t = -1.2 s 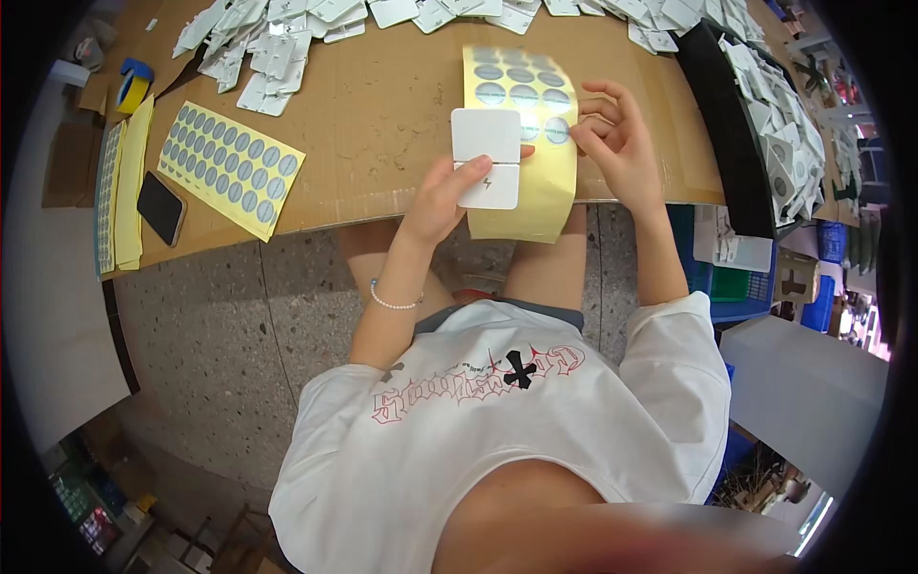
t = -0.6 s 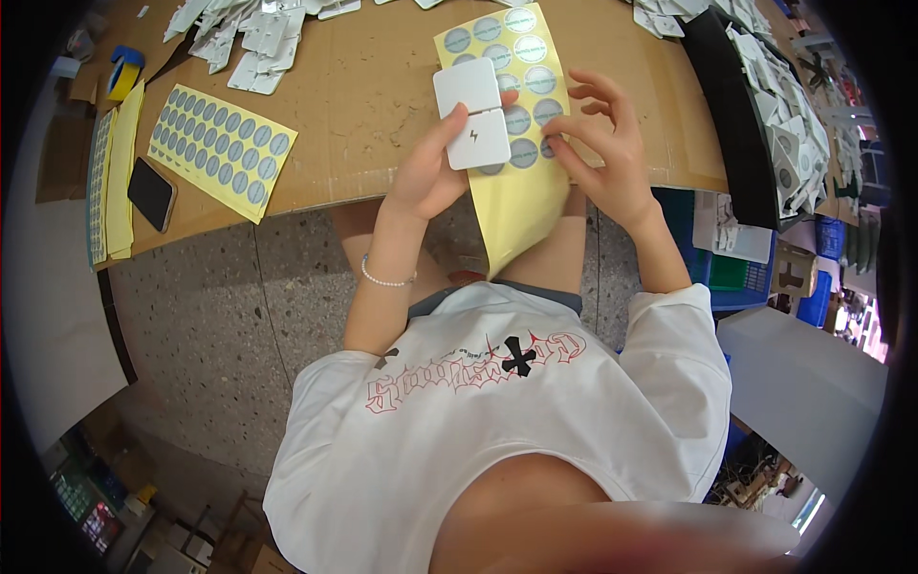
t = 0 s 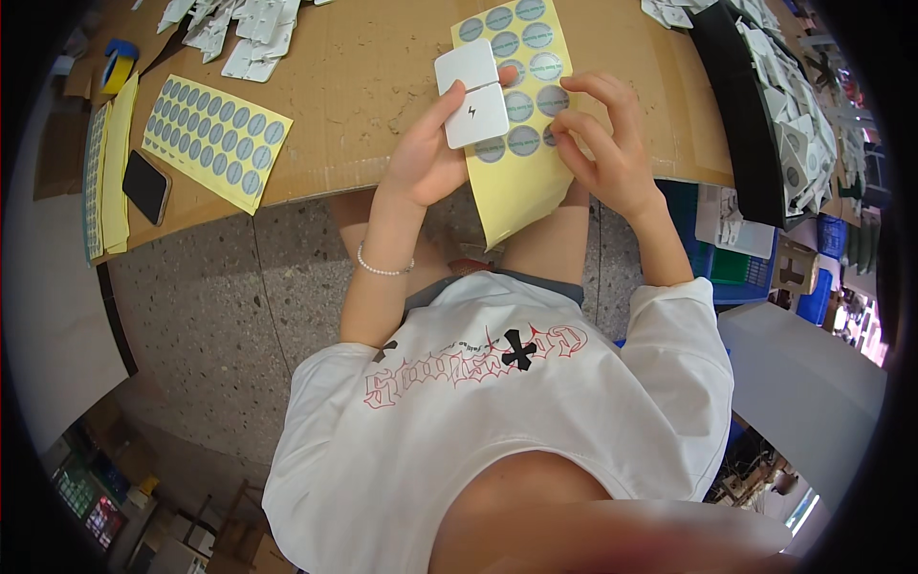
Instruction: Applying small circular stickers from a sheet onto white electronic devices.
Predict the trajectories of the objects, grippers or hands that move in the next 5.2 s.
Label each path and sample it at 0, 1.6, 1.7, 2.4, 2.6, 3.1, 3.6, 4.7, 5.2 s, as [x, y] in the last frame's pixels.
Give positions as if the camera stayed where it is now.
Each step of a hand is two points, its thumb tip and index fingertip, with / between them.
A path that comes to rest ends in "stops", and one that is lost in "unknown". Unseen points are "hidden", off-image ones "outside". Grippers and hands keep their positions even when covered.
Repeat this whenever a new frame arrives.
yellow sheet of round silver stickers: [516, 126] [529, 148] [530, 149] [527, 151] [528, 151] [523, 153] [524, 150] [556, 120] [568, 105]
white two-panel charging device: [472, 93] [491, 129] [492, 130] [490, 133] [491, 132] [488, 131] [486, 127] hidden hidden
round silver sticker: [552, 135] [491, 112] [492, 113] [489, 114] [490, 113] [486, 111] [486, 106] hidden hidden
round silver sticker: [524, 141] [524, 175] [524, 175] [523, 176] [525, 175] [520, 172] [521, 169] [553, 148] [565, 106]
round silver sticker: [489, 148] hidden hidden hidden hidden hidden hidden [519, 147] [527, 98]
left hand: [454, 78]/[502, 68] [495, 133]/[518, 128] [495, 133]/[519, 128] [494, 135]/[515, 129] [494, 134]/[517, 129] [494, 132]/[517, 126] [495, 131]/[515, 124] [538, 142]/[541, 85] [554, 109]/[560, 70]
right hand: [567, 131]/[567, 124] [499, 89]/[507, 86] [500, 90]/[507, 87] [498, 93]/[507, 88] [498, 93]/[506, 90] [497, 94]/[503, 91] [493, 93]/[495, 86] unknown

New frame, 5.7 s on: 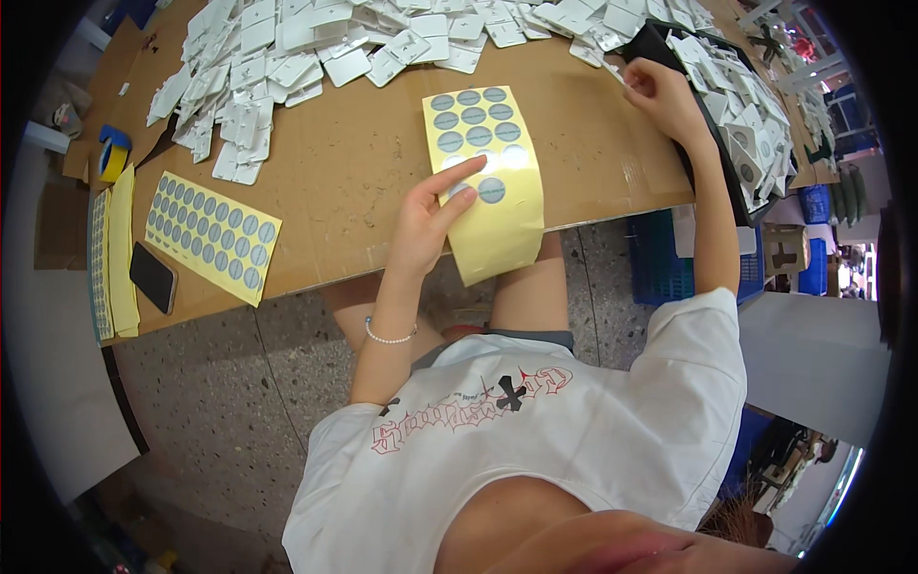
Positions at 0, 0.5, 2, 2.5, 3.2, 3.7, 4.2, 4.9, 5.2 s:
yellow sheet of round silver stickers: [486, 178] [487, 185] [474, 214] [493, 219] [482, 233] stops
white two-panel charging device: [614, 69] [454, 191] [443, 190] [463, 225] [452, 226] stops
round silver sticker: [491, 189] hidden [486, 233] [470, 210] [452, 210] [453, 209] [454, 205] [445, 205] [443, 204]
round silver sticker: [459, 192] hidden [459, 228] hidden hidden hidden hidden hidden hidden
left hand: [475, 192]/[483, 164] [432, 183]/[471, 181] [431, 186]/[457, 177] [446, 220]/[465, 213] [441, 221]/[460, 215] [442, 220]/[458, 220] [443, 218]/[459, 215] stops
right hand: [630, 90]/[628, 75] [481, 237]/[477, 205] [505, 234]/[505, 225] [471, 196]/[482, 196] [457, 196]/[466, 192] [456, 197]/[466, 195] [459, 191]/[466, 188] [451, 195]/[456, 191] [451, 194]/[452, 187]

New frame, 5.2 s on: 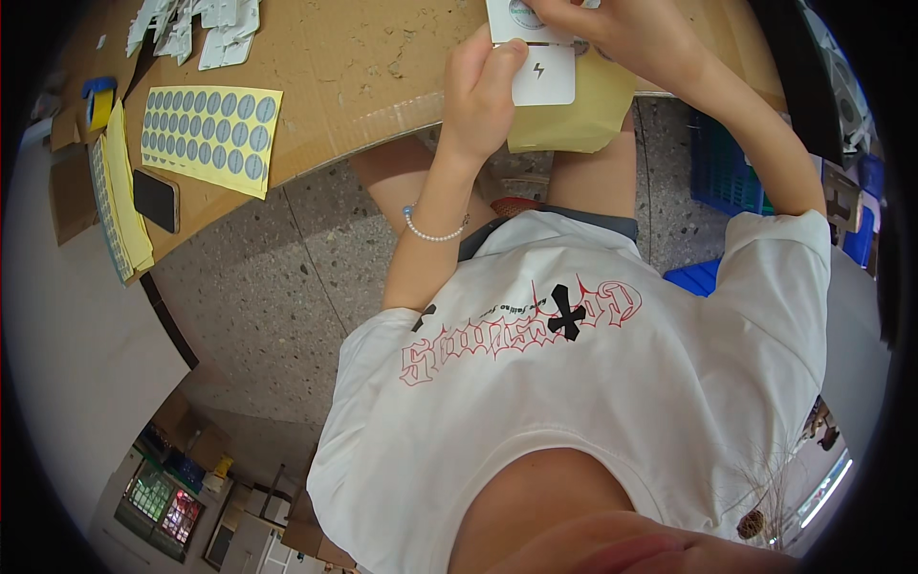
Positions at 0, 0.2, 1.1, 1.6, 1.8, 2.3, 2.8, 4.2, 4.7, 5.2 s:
yellow sheet of round silver stickers: [581, 77] [580, 76] [574, 44] outside outside outside [530, 18] [536, 35] [614, 55] [613, 83]
white two-panel charging device: [535, 44] [531, 42] [655, 15] hidden hidden hidden hidden hidden hidden hidden
white two-panel charging device: hidden hidden hidden hidden hidden hidden outside outside [557, 37] [560, 48]
round silver sticker: [526, 13] [524, 12] outside hidden hidden hidden hidden hidden hidden hidden
round silver sticker: hidden hidden [545, 56] [546, 21] [549, 10] [522, 19] [496, 29] [505, 40] outside [585, 21]
round silver sticker: hidden hidden hidden outside outside outside hidden outside [604, 81] [608, 92]
round silver sticker: hidden hidden hidden outside outside outside hidden outside [633, 94] [637, 105]
left hand: [512, 40]/[537, 38] [510, 39]/[537, 35] [525, 5]/[543, 36] [582, 20]/[565, 3] [577, 11]/[569, 0] outside outside outside [534, 41]/[557, 55] [545, 54]/[565, 65]

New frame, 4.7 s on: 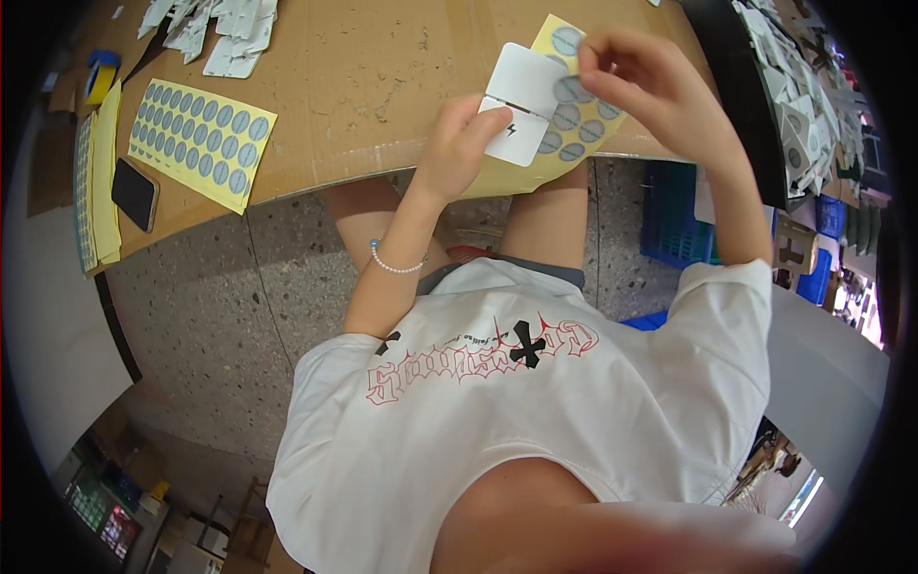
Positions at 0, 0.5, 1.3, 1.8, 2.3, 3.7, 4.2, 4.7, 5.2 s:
yellow sheet of round silver stickers: [559, 122] [556, 144] [553, 144] [551, 145] [568, 136] [583, 76] [568, 68] [596, 116] [559, 63]
white two-panel charging device: hidden hidden hidden hidden hidden outside outside [545, 86] [493, 61]
round silver sticker: [571, 66] [538, 98] [537, 93] [534, 91] [546, 77] hidden hidden hidden hidden
round silver sticker: [549, 142] [551, 150] [552, 147] [551, 145] [570, 140] [589, 69] [575, 54] [603, 110] [564, 71]
round silver sticker: [571, 152] [574, 161] [574, 158] [573, 156] [597, 153] [627, 80] [611, 63] [635, 132] [604, 70]
left hand: [500, 109]/[515, 120] [507, 120]/[521, 128] [511, 118]/[524, 126] [512, 116]/[523, 123] [519, 106]/[533, 117] [551, 103]/[569, 56] [532, 69]/[558, 62] [554, 109]/[563, 90] [508, 73]/[529, 53]
right hand: [586, 85]/[586, 76] [552, 79]/[554, 77] [549, 84]/[554, 77] [545, 81]/[549, 72] [553, 83]/[554, 56] outside outside [506, 75]/[486, 57] [608, 76]/[597, 40]

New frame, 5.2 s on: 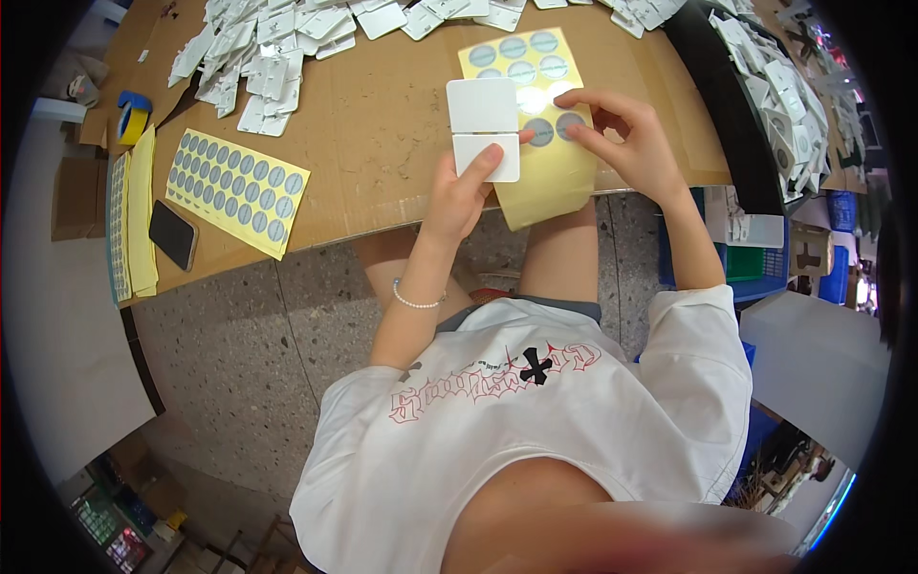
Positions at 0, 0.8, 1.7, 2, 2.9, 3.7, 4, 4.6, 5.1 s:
yellow sheet of round silver stickers: [534, 126] [528, 152] [538, 154] [542, 156] [544, 158] [541, 165] [542, 165] [544, 163] [565, 133]
white two-panel charging device: [483, 131] [485, 133] [487, 129] [485, 127] [503, 141] [503, 141] [504, 141] [502, 135] [722, 70]
round silver sticker: [538, 132] [533, 147] [539, 151] [552, 158] [503, 122] [504, 119] [504, 119] [503, 111] [739, 58]
round silver sticker: [569, 126] hidden hidden hidden [570, 171] [568, 174] [568, 173] [574, 171] [595, 153]
left hand: [493, 141]/[511, 120] [482, 140]/[510, 124] [484, 138]/[512, 123] [486, 136]/[509, 122] [508, 155]/[526, 155] [511, 153]/[529, 148] [513, 158]/[527, 148] [512, 146]/[532, 145] [545, 159]/[550, 127]
right hand: [574, 130]/[563, 102] [548, 141]/[543, 133] [552, 147]/[552, 139] [568, 153]/[567, 145] [511, 103]/[514, 102] [508, 106]/[514, 101] [509, 106]/[513, 100] [490, 95]/[498, 109] [743, 43]/[739, 56]

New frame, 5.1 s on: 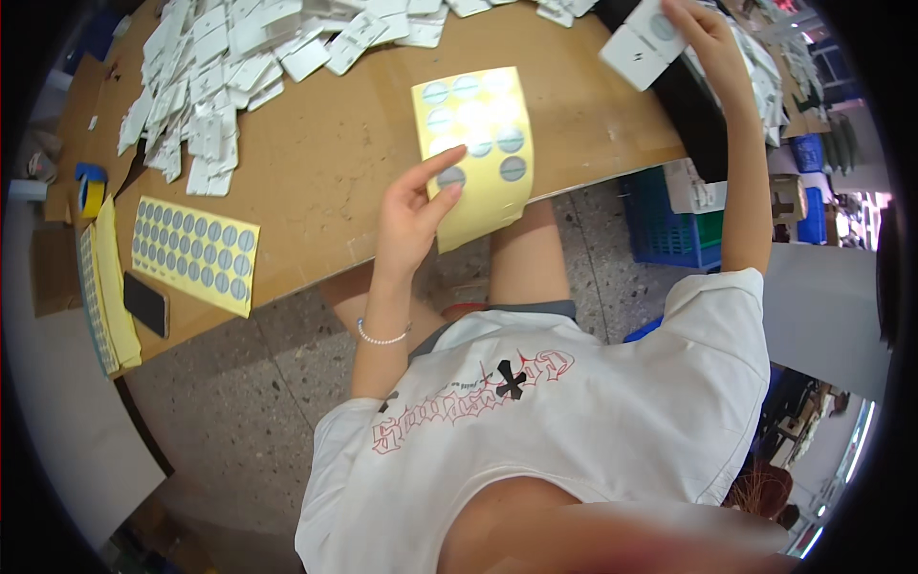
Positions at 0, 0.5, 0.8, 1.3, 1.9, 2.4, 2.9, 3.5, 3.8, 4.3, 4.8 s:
yellow sheet of round silver stickers: [476, 155] [483, 149] [472, 150] [440, 153] [430, 172] [420, 189] [423, 194] [421, 190] [418, 197] [413, 196] [420, 205]
white two-panel charging device: [645, 43] [762, 38] hidden hidden hidden hidden hidden hidden hidden hidden hidden
white two-panel charging device: hidden hidden hidden outside [375, 160] [380, 166] [382, 162] [374, 156] [376, 153] [369, 157] [381, 160]
round silver sticker: [512, 169] [518, 166] [506, 164] [474, 163] [464, 173] [448, 188] [449, 190] [444, 179] [440, 186] [437, 182] [443, 191]
left hand: [460, 188]/[461, 152] [459, 186]/[465, 147] [444, 182]/[457, 147] [416, 174]/[435, 148] [376, 178]/[404, 159] [372, 187]/[411, 162] [371, 180]/[410, 156] [368, 173]/[404, 151] [369, 174]/[404, 155] [365, 175]/[399, 159] [377, 176]/[408, 164]
right hand: [665, 8]/[662, 24] [780, 29]/[782, 37] outside outside [462, 132]/[447, 105] [460, 179]/[446, 169] [464, 182]/[456, 178] [468, 175]/[451, 166] [456, 180]/[450, 171] [456, 183]/[434, 177] [465, 188]/[437, 181]

